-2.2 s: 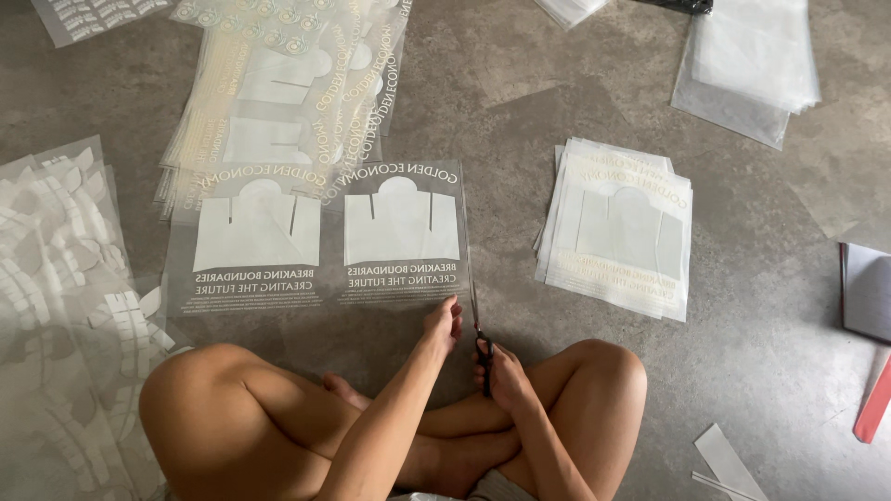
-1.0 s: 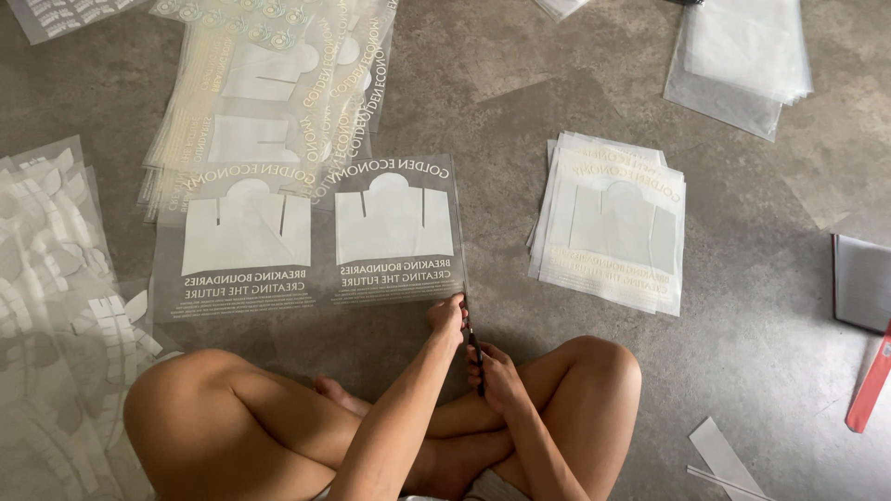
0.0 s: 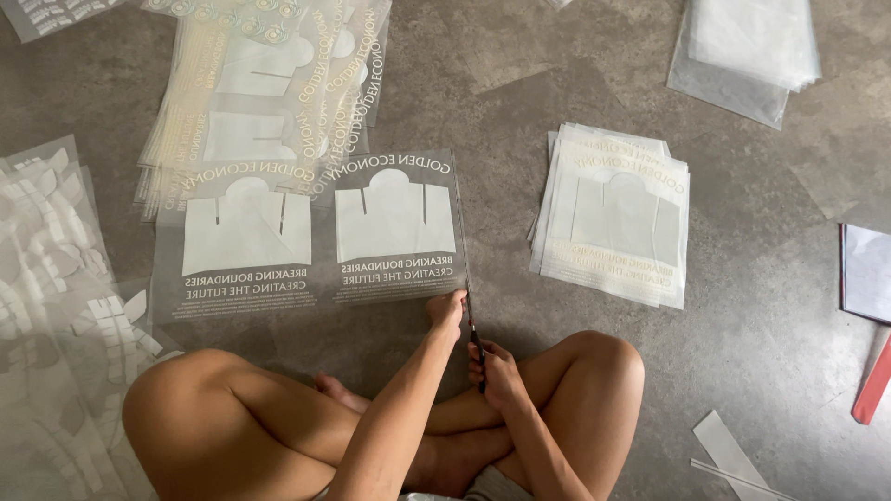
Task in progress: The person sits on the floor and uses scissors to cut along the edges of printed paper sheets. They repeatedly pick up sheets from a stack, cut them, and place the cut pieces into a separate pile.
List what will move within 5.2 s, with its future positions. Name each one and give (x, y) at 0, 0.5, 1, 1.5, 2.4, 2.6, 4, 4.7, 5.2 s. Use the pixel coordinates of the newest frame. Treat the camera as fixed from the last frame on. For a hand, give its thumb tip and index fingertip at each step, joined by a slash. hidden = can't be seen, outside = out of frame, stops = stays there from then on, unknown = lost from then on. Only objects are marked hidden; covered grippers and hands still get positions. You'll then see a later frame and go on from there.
black-handled scissors: (475, 335) (474, 336) (471, 330) (471, 321) (467, 280) (466, 273) (467, 252) (468, 214) (476, 175)
left hand: (465, 291)/(465, 299) (465, 291)/(465, 301) (464, 296)/(463, 307) (461, 304)/(460, 310) (460, 310)/(465, 314) (460, 309)/(465, 313) (449, 289)/(416, 258) stops
right hand: (470, 345)/(468, 346) (468, 341)/(466, 342) (468, 337)/(467, 342) (468, 327)/(465, 332) (464, 289)/(464, 290) (462, 281)/(463, 282) (461, 267)/(467, 262) (461, 223)/(464, 222) (467, 185)/(475, 184)

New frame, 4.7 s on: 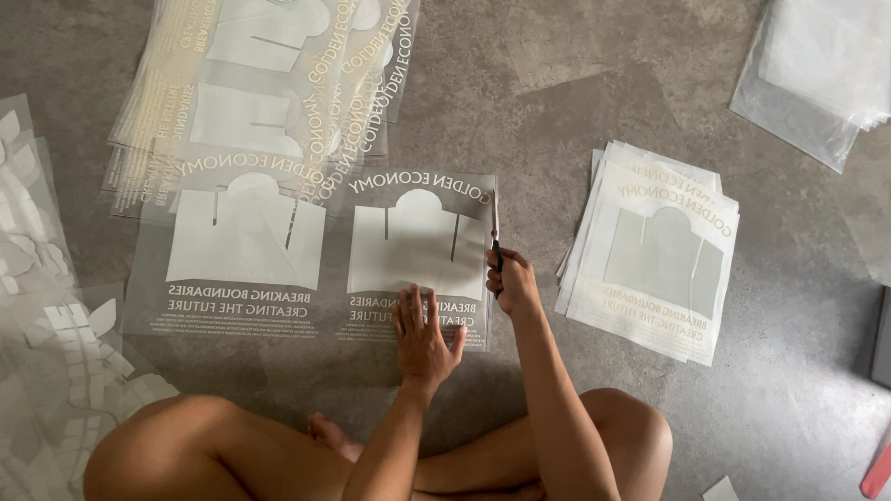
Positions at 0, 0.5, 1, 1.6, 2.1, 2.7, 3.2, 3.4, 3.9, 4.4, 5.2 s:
black-handled scissors: (496, 245) (510, 201) (486, 271) (803, 421) outside (451, 406) (448, 400) (448, 398) (449, 399) (438, 382) (435, 376)
clear printed transfer sheet: (246, 244) (246, 244) (246, 244) (249, 245) (339, 257) (341, 245) (338, 251) (341, 251) (336, 251) (345, 248) (347, 243)
clear printed transfer sheet: (418, 256) (418, 256) (418, 256) (417, 256) (494, 225) (501, 222) (496, 231) (498, 233) (491, 226) (504, 240) (504, 242)
thin clear film strip: hidden (494, 266) (494, 281) (731, 383) hidden hidden hidden hidden hidden hidden hidden
left hand: (465, 331)/(431, 292) (466, 330)/(433, 293) (472, 335)/(432, 296) (391, 320)/(346, 294) (431, 325)/(400, 297) (401, 322)/(386, 299) (435, 322)/(402, 284) (427, 317)/(407, 287) (423, 310)/(404, 283) (423, 306)/(410, 288) (426, 324)/(378, 285)
right hand: (487, 255)/(490, 252) (500, 212)/(507, 209) (497, 295)/(500, 267) (759, 408)/(773, 418) outside (451, 417)/(441, 425) (448, 410)/(451, 420) (446, 410)/(449, 418) (449, 411)/(453, 420) (441, 395)/(433, 386) (434, 394)/(435, 379)

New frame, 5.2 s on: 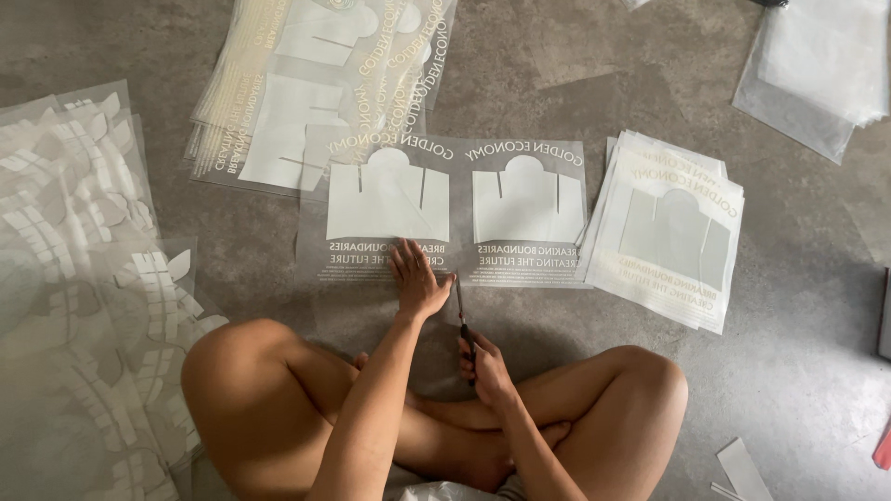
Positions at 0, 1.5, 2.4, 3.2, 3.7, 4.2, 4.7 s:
black-handled scissors: (464, 327) (461, 322) (460, 312) (460, 290) (460, 262) (460, 223) (457, 177)
right hand: (463, 341)/(463, 333) (457, 338)/(463, 325) (454, 327)/(461, 314) (456, 305)/(460, 293) (456, 275)/(461, 267) (455, 232)/(460, 227) (452, 187)/(457, 183)

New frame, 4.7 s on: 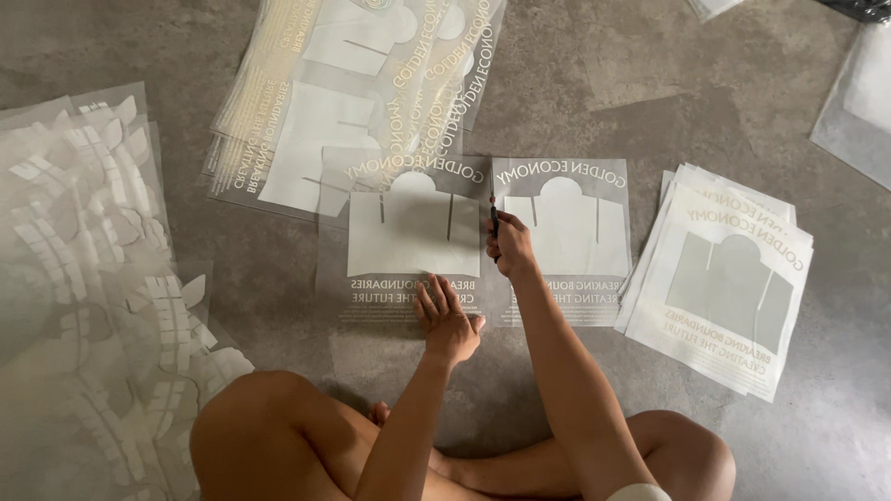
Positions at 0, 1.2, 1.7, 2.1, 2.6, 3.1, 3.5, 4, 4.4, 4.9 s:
black-handled scissors: (493, 209) (547, 326) (532, 341) (592, 321) (665, 297) (605, 301) (628, 309) (647, 305) (663, 306) (752, 380)
clear printed transfer sheet: (414, 238) (423, 273) (484, 216) (581, 283) (561, 285) (535, 262) (549, 263) (579, 284) (707, 265) (738, 279)
clear printed transfer sheet: (564, 239) (564, 239) (564, 239) (564, 239) (564, 239) (564, 239) (556, 259) (608, 288) (709, 275) (741, 288)
left hand: (481, 320)/(442, 283) (364, 311)/(337, 294) (480, 302)/(494, 251) (628, 365)/(650, 286) (495, 307)/(484, 283) (493, 309)/(460, 281) (490, 300)/(468, 281) (551, 297)/(562, 257) (789, 307)/(834, 280) (686, 288)/(676, 248)
right hand: (486, 222)/(492, 215) (542, 359)/(557, 332) (527, 371)/(542, 344) (557, 371)/(553, 355) (638, 307)/(656, 296) (605, 331)/(622, 310) (622, 334)/(637, 316) (625, 319)/(640, 309) (666, 305)/(653, 302) (746, 360)/(740, 369)

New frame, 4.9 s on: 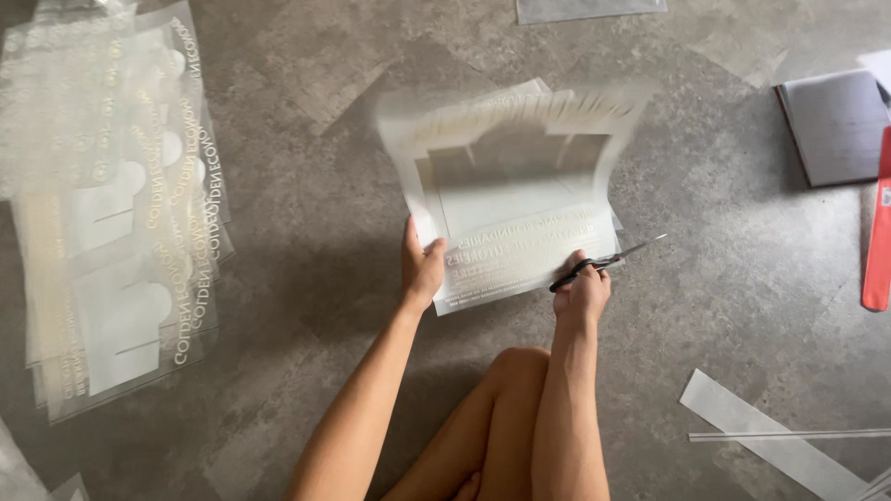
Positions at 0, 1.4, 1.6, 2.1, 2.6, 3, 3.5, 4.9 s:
black-handled scissors: (601, 263) (400, 326) (398, 346) (410, 351) (435, 342) (415, 389) (395, 419) (398, 414)
clear sheet with two printed designs: hidden (100, 280) (114, 294) (183, 319) (257, 386) (184, 413) (200, 401) (225, 372)
left hand: (438, 244)/(416, 215) (218, 361)/(192, 354) (219, 363)/(177, 353) (288, 399)/(253, 375) (356, 438)/(329, 399) (349, 403)/(316, 380) (345, 368)/(337, 359) (387, 340)/(394, 351)
right hand: (582, 251)/(591, 259) (408, 350)/(409, 323) (407, 367)/(407, 334) (413, 375)/(415, 349) (430, 365)/(439, 339) (409, 413)/(416, 391) (400, 427)/(395, 427) (393, 424)/(395, 428)

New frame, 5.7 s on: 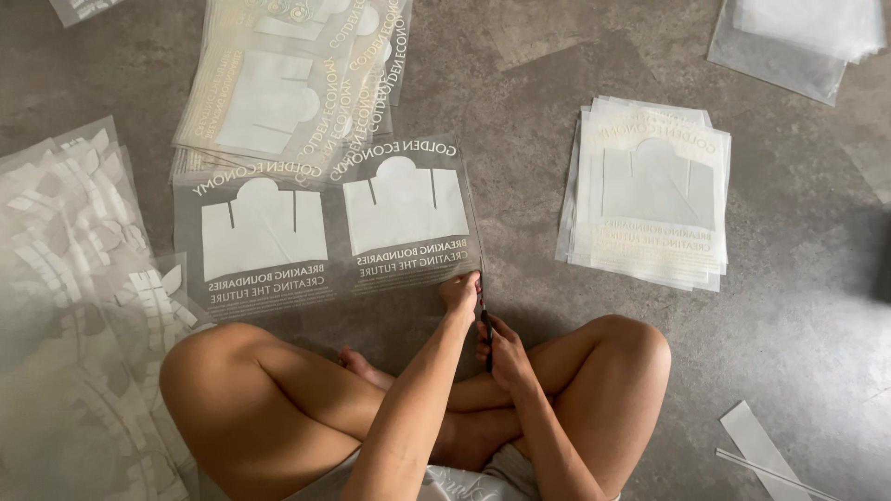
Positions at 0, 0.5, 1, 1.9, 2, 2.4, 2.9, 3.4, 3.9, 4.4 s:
black-handled scissors: (484, 315) (487, 314) (488, 315) (488, 313) (487, 312) (488, 307) (486, 286) (485, 264) (482, 238) (487, 215)
left hand: (479, 273)/(478, 279) (479, 280)/(479, 285) (479, 280)/(479, 286) (481, 288)/(479, 296) (481, 289)/(480, 297) (481, 294)/(480, 302) (479, 302)/(481, 309) stops
right hand: (480, 323)/(477, 317) (483, 322)/(481, 318) (481, 325)/(483, 317) (480, 321)/(483, 314) (480, 320)/(482, 314) (480, 316)/(480, 310) (479, 297)/(479, 293) (478, 273)/(478, 272) (475, 253)/(475, 246) (477, 224)/(478, 221)

